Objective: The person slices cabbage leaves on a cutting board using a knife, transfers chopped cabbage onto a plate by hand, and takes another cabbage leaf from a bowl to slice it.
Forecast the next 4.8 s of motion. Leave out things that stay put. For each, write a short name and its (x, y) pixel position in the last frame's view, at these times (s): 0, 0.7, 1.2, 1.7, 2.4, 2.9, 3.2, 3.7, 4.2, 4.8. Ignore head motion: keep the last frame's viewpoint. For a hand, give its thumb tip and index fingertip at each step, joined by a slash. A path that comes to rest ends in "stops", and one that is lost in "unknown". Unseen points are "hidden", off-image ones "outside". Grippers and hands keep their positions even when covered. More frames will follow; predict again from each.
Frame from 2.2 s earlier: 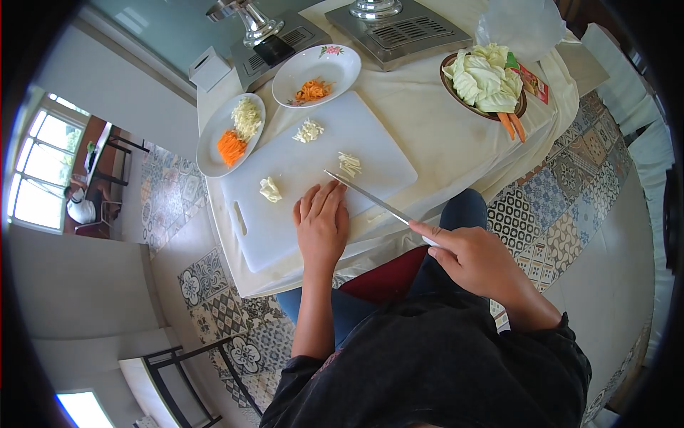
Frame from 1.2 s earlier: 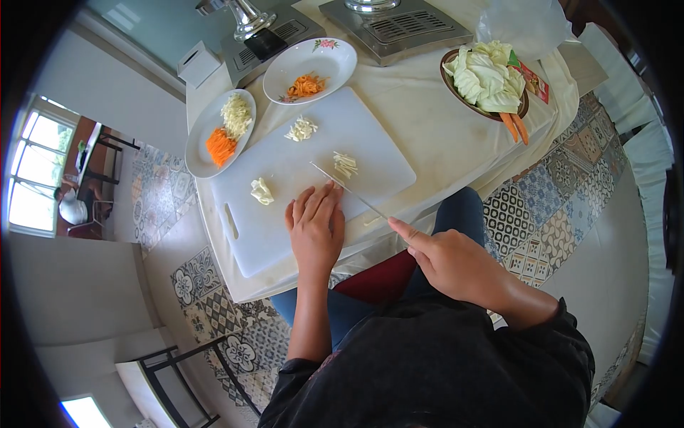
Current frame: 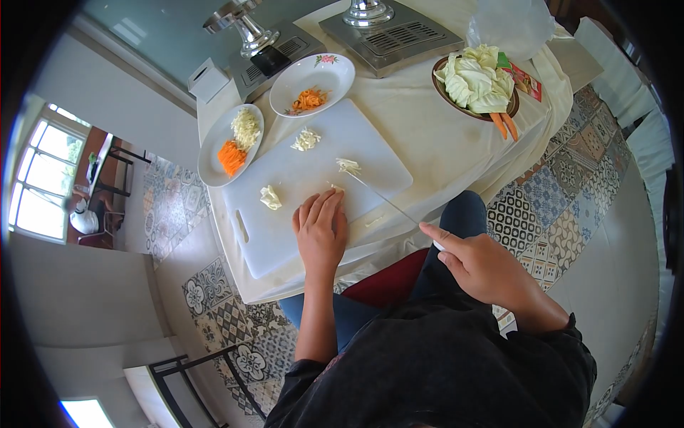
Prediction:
kitchen knife with white handle: (399, 211) (387, 216) (380, 207) (393, 215) (399, 200) (399, 203) (386, 204) (377, 211) (381, 212) (391, 197)
left hand: (338, 210)/(338, 194) (338, 211)/(339, 194) (338, 210)/(341, 195) (338, 209)/(341, 193) (339, 210)/(341, 180) (335, 208)/(332, 179) (334, 214)/(337, 197) (334, 214)/(336, 198) (334, 213)/(337, 197) (353, 203)/(349, 181)
right hand: (443, 257)/(426, 224) (435, 257)/(412, 225) (429, 242)/(403, 216) (441, 251)/(417, 227) (441, 234)/(417, 219) (442, 238)/(417, 218) (431, 244)/(407, 215) (424, 250)/(402, 224) (426, 246)/(403, 223) (433, 232)/(412, 207)

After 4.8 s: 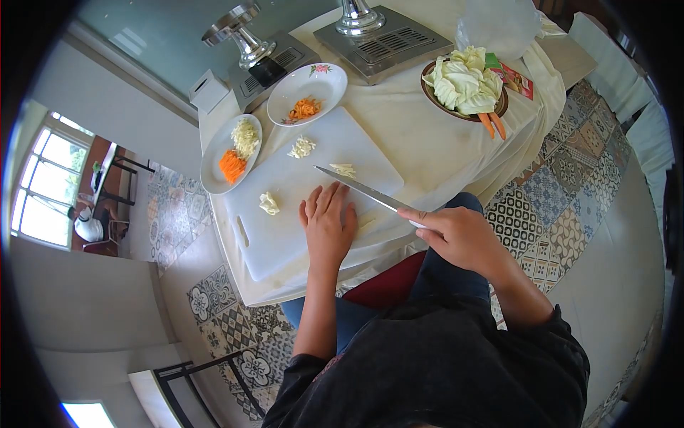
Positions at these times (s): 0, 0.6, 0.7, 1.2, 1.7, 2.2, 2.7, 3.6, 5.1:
kitchen knife with white handle: (381, 199) (404, 218) (405, 214) (392, 209) (382, 209) (372, 213) (376, 207) (386, 217) (338, 222)
folded pale cabbage leaf piece: (268, 203) (268, 203) (268, 204) (271, 204) (314, 214) (315, 213) (317, 210) (315, 215) (316, 204)
left hand: (346, 207)/(343, 186) (292, 210)/(281, 190) (272, 211)/(262, 193) (270, 210)/(266, 203) (307, 225)/(305, 213) (318, 224)/(309, 210) (312, 202)/(306, 191) (289, 194)/(281, 191) (318, 219)/(312, 210)
right hand: (422, 232)/(401, 208) (456, 249)/(430, 228) (455, 243)/(430, 223) (444, 239)/(420, 215) (431, 240)/(409, 214) (422, 245)/(399, 220) (423, 242)/(402, 215) (424, 249)/(408, 221) (379, 260)/(359, 233)

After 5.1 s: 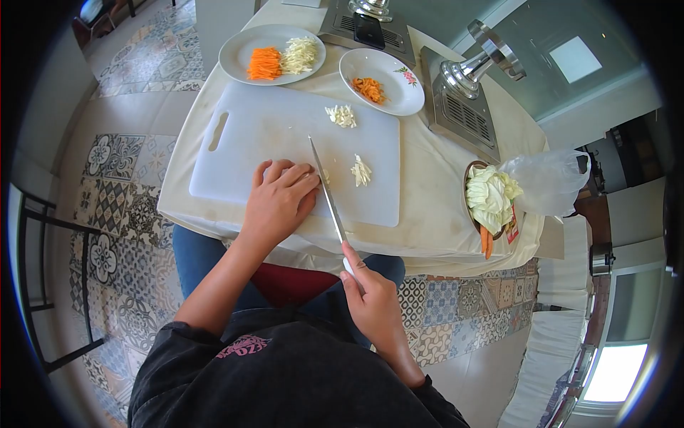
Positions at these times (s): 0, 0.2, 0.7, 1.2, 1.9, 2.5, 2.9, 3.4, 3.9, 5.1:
kitchen knife with white handle: (333, 213) (334, 209) (347, 234) (357, 229) (343, 229) (360, 239) (367, 237) (344, 232) (333, 216) (372, 239)
right hand: (343, 275)/(346, 239) (345, 267)/(347, 231) (360, 293)/(362, 257) (365, 291)/(370, 257) (358, 286)/(359, 252) (377, 298)/(379, 265) (379, 296)/(383, 263) (357, 292)/(359, 256) (344, 273)/(346, 238) (383, 298)/(387, 265)

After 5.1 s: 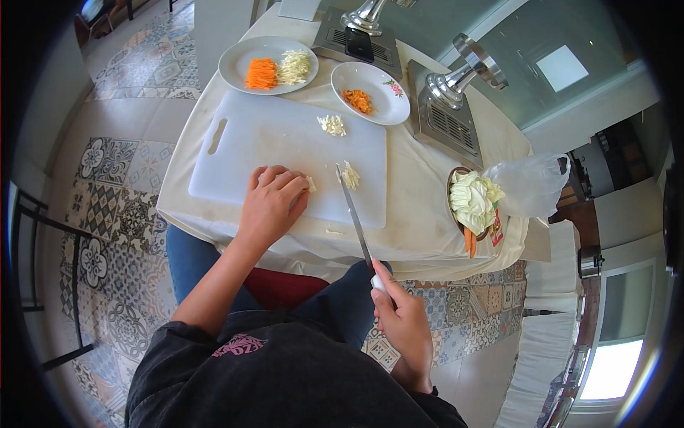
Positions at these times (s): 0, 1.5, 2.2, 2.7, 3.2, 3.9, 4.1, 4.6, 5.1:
kitchen knife with white handle: (361, 238) (329, 230) (331, 226) (350, 210) (351, 207) (326, 220) (323, 222) (325, 227) (321, 218)
left hand: (302, 193)/(304, 187) (303, 194)/(305, 185) (304, 193)/(304, 182) (304, 194)/(307, 179) (303, 192)/(312, 174) (301, 192)/(305, 183) stops
right hand: (372, 293)/(376, 262) (337, 285)/(340, 250) (346, 279)/(346, 247) (361, 263)/(362, 234) (360, 262)/(362, 232) (337, 279)/(340, 241) (333, 280)/(335, 241) stops

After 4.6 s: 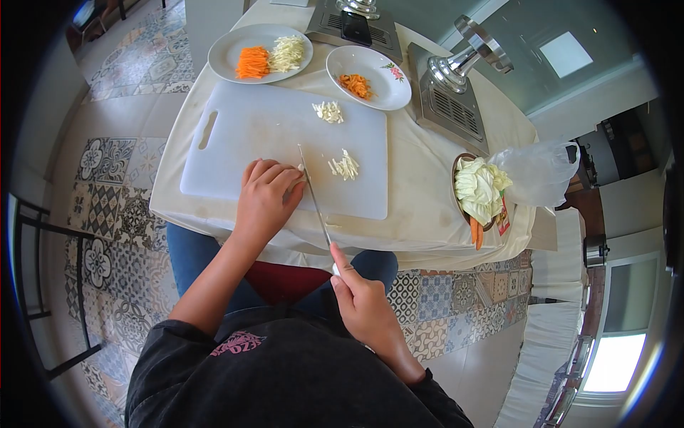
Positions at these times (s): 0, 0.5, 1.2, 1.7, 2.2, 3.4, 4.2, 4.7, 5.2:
kitchen knife with white handle: (322, 221) (317, 211) (355, 205) (322, 211) (315, 210) (317, 204) (332, 237) (336, 227) (357, 220)
right hand: (332, 278)/(335, 239) (333, 272)/(332, 234) (364, 264)/(368, 228) (340, 274)/(342, 237) (323, 274)/(327, 234) (324, 268)/(330, 231) (343, 295)/(346, 259) (345, 286)/(350, 250) (362, 285)/(368, 249)

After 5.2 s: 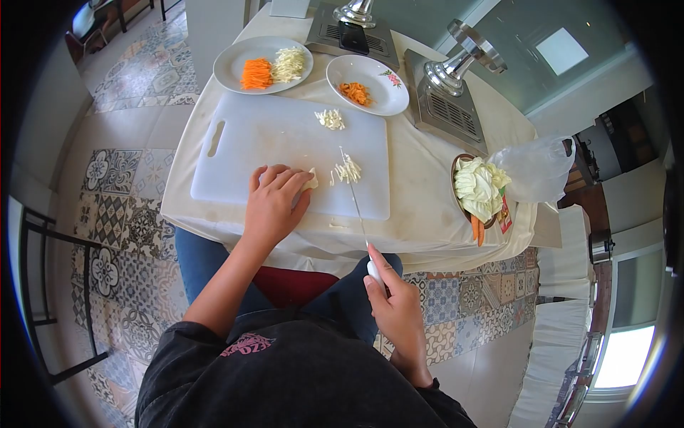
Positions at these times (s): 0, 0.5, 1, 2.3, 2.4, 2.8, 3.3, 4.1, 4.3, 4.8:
kitchen knife with white handle: (360, 219) (353, 234) (347, 241) (332, 224) (330, 222) (324, 198) (337, 236) (340, 224) (350, 218) (351, 228)
folded pale cabbage leaf piece: (310, 180) (314, 182) (308, 179) (313, 181) (313, 180) (313, 180) (311, 179) (312, 182) (306, 173) (296, 169)
left hand: (304, 192)/(308, 176) (305, 193)/(325, 169) (304, 190)/(307, 165) (310, 191)/(310, 173) unknown
right hand: (367, 281)/(371, 247) (365, 296)/(365, 264) (363, 299)/(361, 266) (341, 282)/(345, 244) (340, 280)/(343, 243) (332, 254)/(334, 220) (347, 291)/(350, 254) (356, 278)/(356, 246) (362, 272)/(359, 242) (366, 288)/(366, 254)

